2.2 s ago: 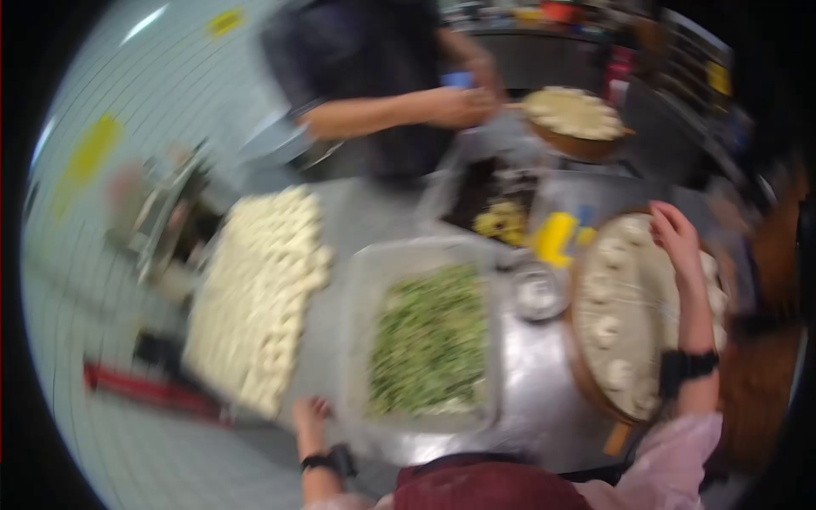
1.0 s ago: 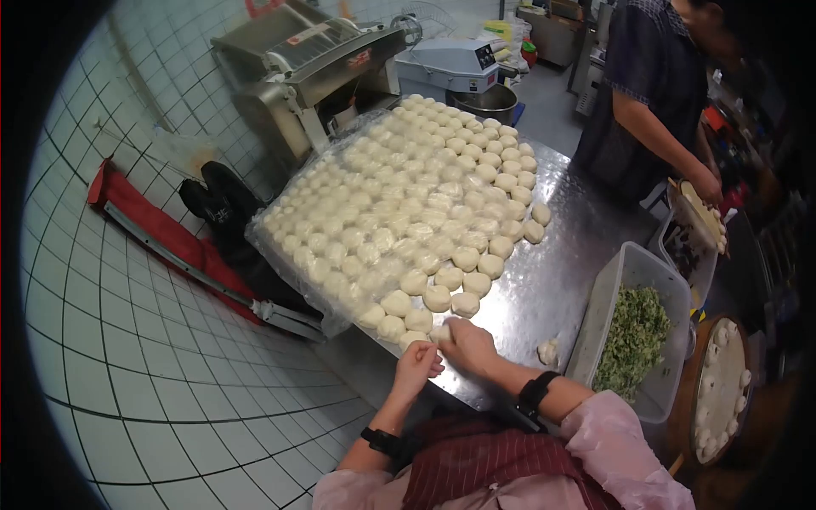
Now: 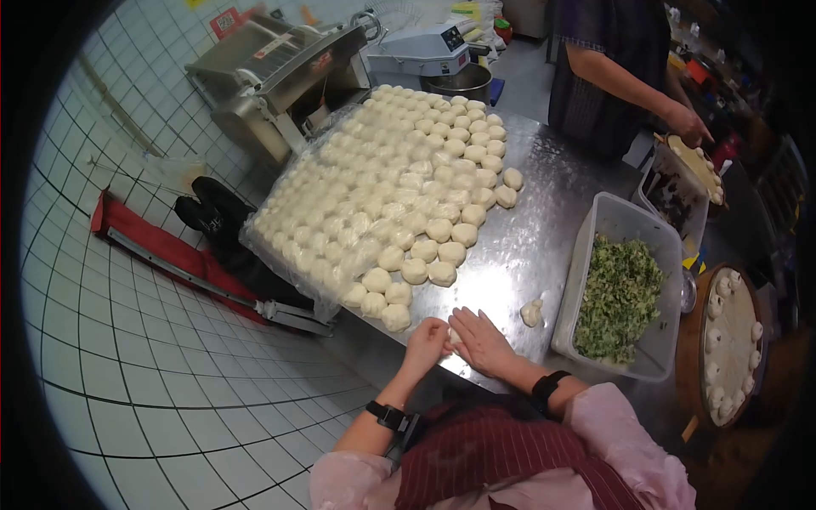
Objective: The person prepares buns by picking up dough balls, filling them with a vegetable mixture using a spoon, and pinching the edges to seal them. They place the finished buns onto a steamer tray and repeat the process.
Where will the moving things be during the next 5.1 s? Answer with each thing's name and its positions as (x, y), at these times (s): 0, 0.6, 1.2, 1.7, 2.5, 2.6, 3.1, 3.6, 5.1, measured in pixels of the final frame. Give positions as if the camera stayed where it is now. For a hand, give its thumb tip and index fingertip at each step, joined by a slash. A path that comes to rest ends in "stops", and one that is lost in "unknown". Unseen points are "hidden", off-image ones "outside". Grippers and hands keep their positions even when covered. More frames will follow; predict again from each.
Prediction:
white dough ball / bun: (454, 337) (472, 342) (485, 337) (603, 301) (587, 281) (594, 278) (615, 292) (582, 286) (598, 297)
metal fork: hidden (652, 358) (652, 358) (649, 347) (628, 338) (644, 332) (653, 329) (600, 315) (650, 331)
left hand: (446, 329)/(446, 330) (470, 317)/(469, 321) (459, 301)/(497, 309) (612, 291)/(611, 282) (596, 276)/(588, 263) (603, 272)/(593, 260) (627, 304)/(615, 278) (594, 297)/(579, 269) (609, 303)/(601, 282)
right hand: (458, 347)/(454, 319) (484, 347)/(481, 333) (518, 329)/(510, 315) (655, 349)/(654, 344) (632, 338)/(623, 343) (651, 338)/(640, 340) (667, 346)/(658, 340) (609, 329)/(607, 333) (672, 347)/(663, 345)

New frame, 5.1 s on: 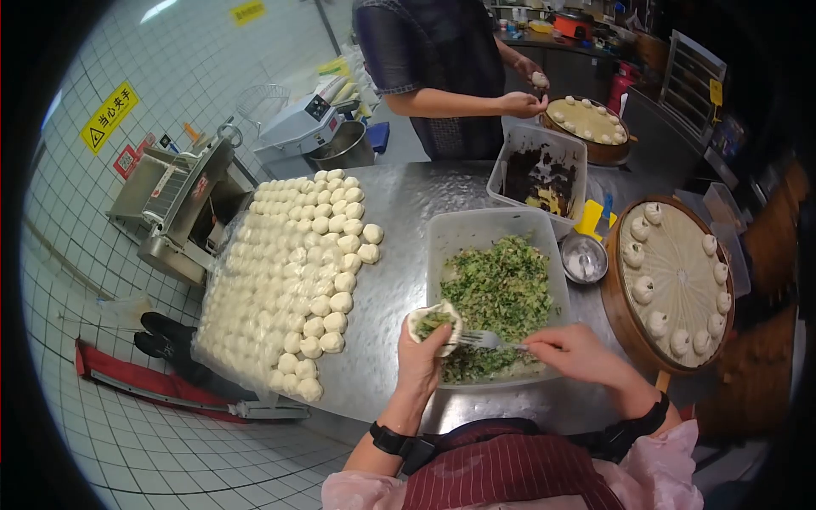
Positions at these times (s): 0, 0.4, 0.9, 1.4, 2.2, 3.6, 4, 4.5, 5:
white dough ball / bun: (435, 326) (425, 338) (449, 334) (463, 324) (453, 331) (477, 345) (483, 353) (486, 362) (483, 355)
metal fork: (495, 342) (503, 317) (511, 293) (502, 333) (506, 292) hidden hidden hidden hidden
left hand: (449, 327)/(436, 310) (437, 340)/(433, 316) (434, 317)/(449, 310) (474, 321)/(466, 303) (440, 316)/(452, 307) (481, 338)/(484, 319) (488, 348)/(493, 331) (492, 362)/(502, 332) (488, 347)/(497, 331)
right hand: (534, 348)/(528, 346) (547, 309)/(546, 311) (541, 300)/(540, 301) (537, 336)/(532, 337) (537, 298)/(536, 298) (501, 338)/(503, 334) (501, 344)/(497, 333) (491, 350)/(490, 341) (492, 347)/(491, 336)

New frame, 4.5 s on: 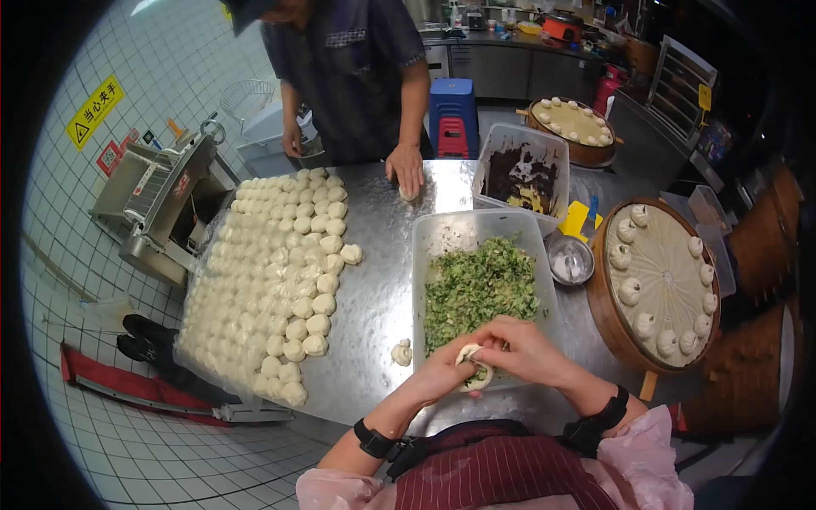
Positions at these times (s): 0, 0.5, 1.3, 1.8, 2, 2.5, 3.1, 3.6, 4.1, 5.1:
white dough ball / bun: (474, 366) (472, 359) (465, 350) (468, 353) (466, 338) (465, 343) (460, 344) (456, 356) (455, 363) (449, 356)
left hand: (480, 366)/(489, 335) (476, 351)/(485, 335) (462, 340)/(473, 327) (468, 348)/(477, 334) (460, 338)/(466, 318) (462, 340)/(470, 319) (438, 310)/(474, 317) (428, 302)/(474, 327) (447, 312)/(467, 347) (440, 303)/(464, 342)
right hand: (480, 355)/(478, 346) (481, 352)/(479, 341) (480, 345)/(483, 334) (477, 348)/(477, 335) (481, 338)/(482, 328) (481, 339)/(480, 328) (477, 341)/(475, 331) (471, 351)/(470, 342) (471, 359)/(465, 347) (463, 360)/(464, 350)

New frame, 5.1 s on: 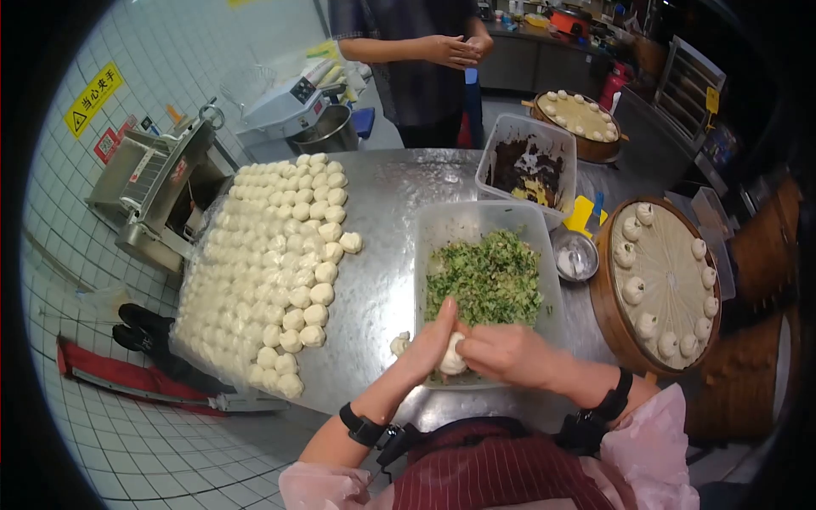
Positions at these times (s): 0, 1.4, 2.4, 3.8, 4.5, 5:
white dough ball / bun: (453, 353) (411, 337) (407, 351) (469, 369) (475, 350) (482, 357)
left hand: (444, 297)/(467, 338) (389, 298)/(428, 323) (381, 316)/(419, 333) (469, 315)/(491, 350) (449, 304)/(484, 310) (468, 311)/(495, 328)
right hand: (468, 358)/(469, 348) (486, 299)/(490, 298) (453, 296)/(455, 294) (497, 366)/(477, 349) (512, 358)/(509, 344) (501, 362)/(504, 353)

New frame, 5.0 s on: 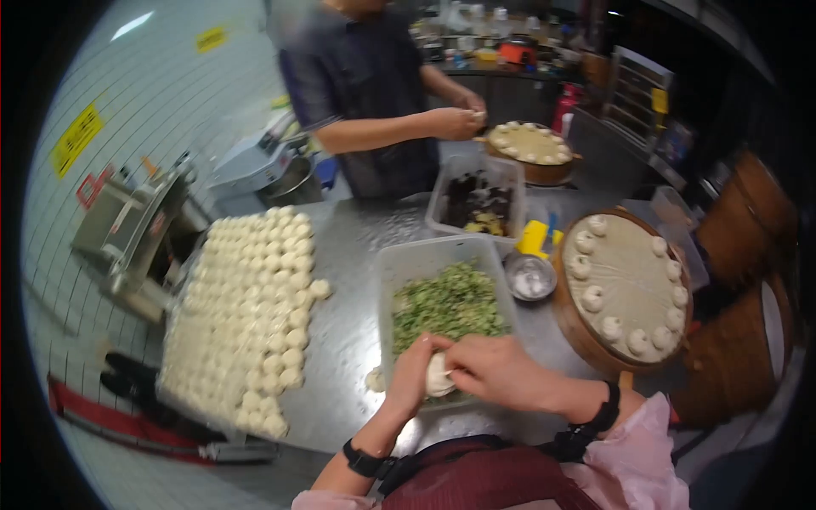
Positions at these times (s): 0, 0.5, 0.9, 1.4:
white dough ball / bun: (440, 374) (444, 357) (443, 358) (480, 355)
left hand: (423, 336)/(451, 349) (413, 325)/(446, 325) (412, 329)/(444, 326) (436, 313)/(470, 319)
right hand: (456, 375)/(456, 366) (489, 355)/(478, 336) (476, 365)/(477, 357) (498, 375)/(497, 317)

